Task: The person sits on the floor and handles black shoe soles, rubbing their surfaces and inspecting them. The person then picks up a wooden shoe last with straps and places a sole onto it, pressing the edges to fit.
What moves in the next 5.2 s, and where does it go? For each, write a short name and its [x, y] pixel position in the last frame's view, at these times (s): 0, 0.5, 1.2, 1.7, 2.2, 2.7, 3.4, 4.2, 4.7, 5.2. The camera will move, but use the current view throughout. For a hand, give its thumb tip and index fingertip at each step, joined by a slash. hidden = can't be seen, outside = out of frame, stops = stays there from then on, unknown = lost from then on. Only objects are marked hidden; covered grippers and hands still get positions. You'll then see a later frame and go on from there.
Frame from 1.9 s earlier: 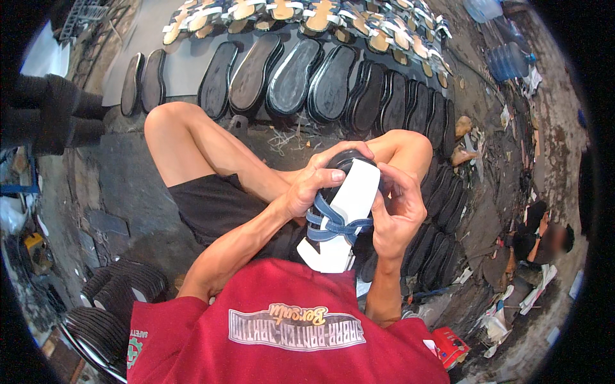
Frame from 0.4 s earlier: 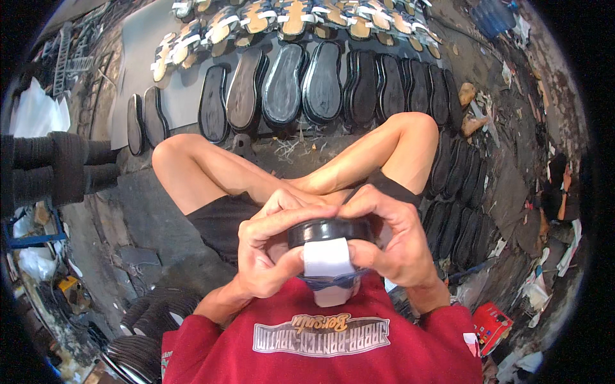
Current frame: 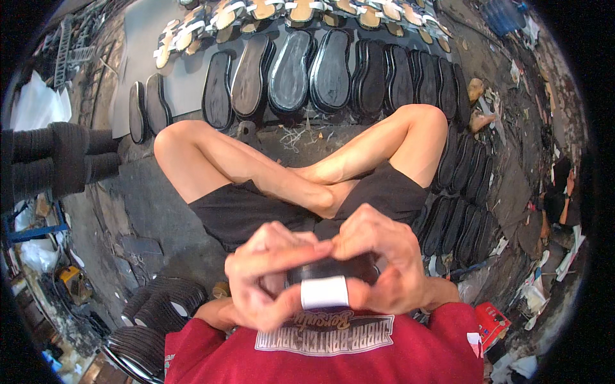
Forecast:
black-soled sandal with blue and white straps: [329, 278] [298, 235] [232, 205] [239, 205] [232, 204] [234, 203] [226, 206] [228, 212] [229, 211] [229, 204]
left hand: [318, 291]/[324, 239] [269, 239]/[269, 190] [222, 217]/[207, 198] [234, 217]/[218, 200] [223, 222]/[209, 198] [223, 217]/[213, 197] [206, 228]/[194, 208] [224, 222]/[208, 203] [228, 218]/[213, 203] [219, 218]/[207, 203]
right hand: [330, 295]/[334, 255] [300, 236]/[291, 198] [223, 216]/[208, 196] [238, 208]/[220, 196] [248, 203]/[220, 180] [241, 204]/[222, 188] [265, 175]/[230, 153] [243, 207]/[217, 194] [255, 198]/[227, 186] [253, 184]/[239, 169]

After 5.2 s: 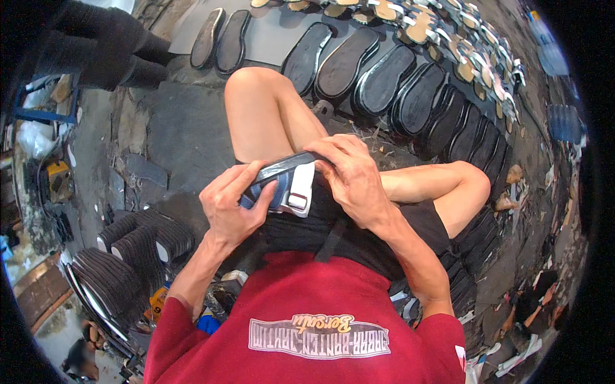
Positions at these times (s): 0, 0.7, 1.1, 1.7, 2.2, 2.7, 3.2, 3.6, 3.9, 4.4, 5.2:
black-soled sandal with blue and white straps: [286, 176] [288, 179] [281, 180] [321, 169] [292, 177] [247, 180] [251, 172] [250, 172] [281, 162] [288, 163] [296, 164]
left hand: [266, 184]/[263, 164] [258, 191]/[252, 169] [247, 192]/[241, 169] [335, 190]/[334, 126] [281, 207]/[274, 162] [222, 223]/[202, 187] [215, 218]/[198, 192] [219, 217]/[200, 192] [246, 200]/[232, 177] [261, 194]/[255, 161] [258, 193]/[258, 161]
right hand: [320, 167]/[314, 146] [333, 169]/[328, 149] [340, 169]/[333, 144] [341, 198]/[330, 154] [301, 212]/[276, 174] [228, 222]/[206, 193] [224, 211]/[207, 190] [237, 205]/[206, 185] [285, 173]/[261, 148] [283, 176]/[261, 160] [294, 178]/[275, 148]

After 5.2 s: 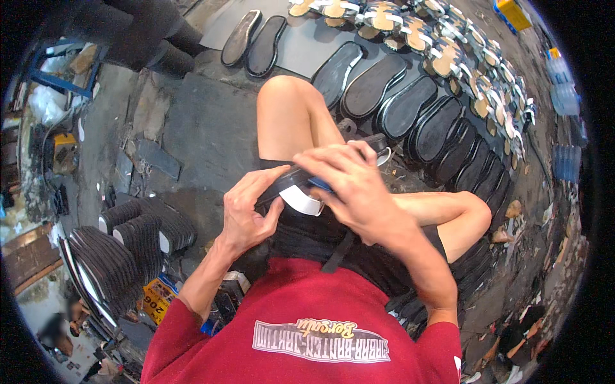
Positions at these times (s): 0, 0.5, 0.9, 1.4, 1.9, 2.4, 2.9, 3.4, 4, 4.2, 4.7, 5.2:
black-soled sandal with blue and white straps: [322, 176] [316, 182] [313, 179] [316, 177] [313, 181] [313, 181] [310, 180] [313, 179] [309, 191] [311, 192] [299, 205] [222, 154]
left hand: [279, 198]/[286, 167] [320, 193]/[310, 162] [314, 181]/[309, 155] [316, 178]/[310, 154] [329, 179]/[326, 149] [331, 180]/[326, 153] [337, 178]/[329, 150] [337, 180]/[329, 153] [313, 189]/[310, 164] [305, 201]/[300, 172] [313, 206]/[314, 172] [183, 112]/[191, 95]
right hand: [319, 188]/[307, 157] [334, 191]/[323, 159] [328, 174]/[321, 151] [336, 177]/[331, 147] [339, 173]/[334, 150] [347, 176]/[342, 151] [349, 173]/[347, 149] [360, 172]/[359, 145] [354, 185]/[350, 153] [375, 194]/[362, 149] [342, 197]/[330, 165] [368, 161]/[363, 124]

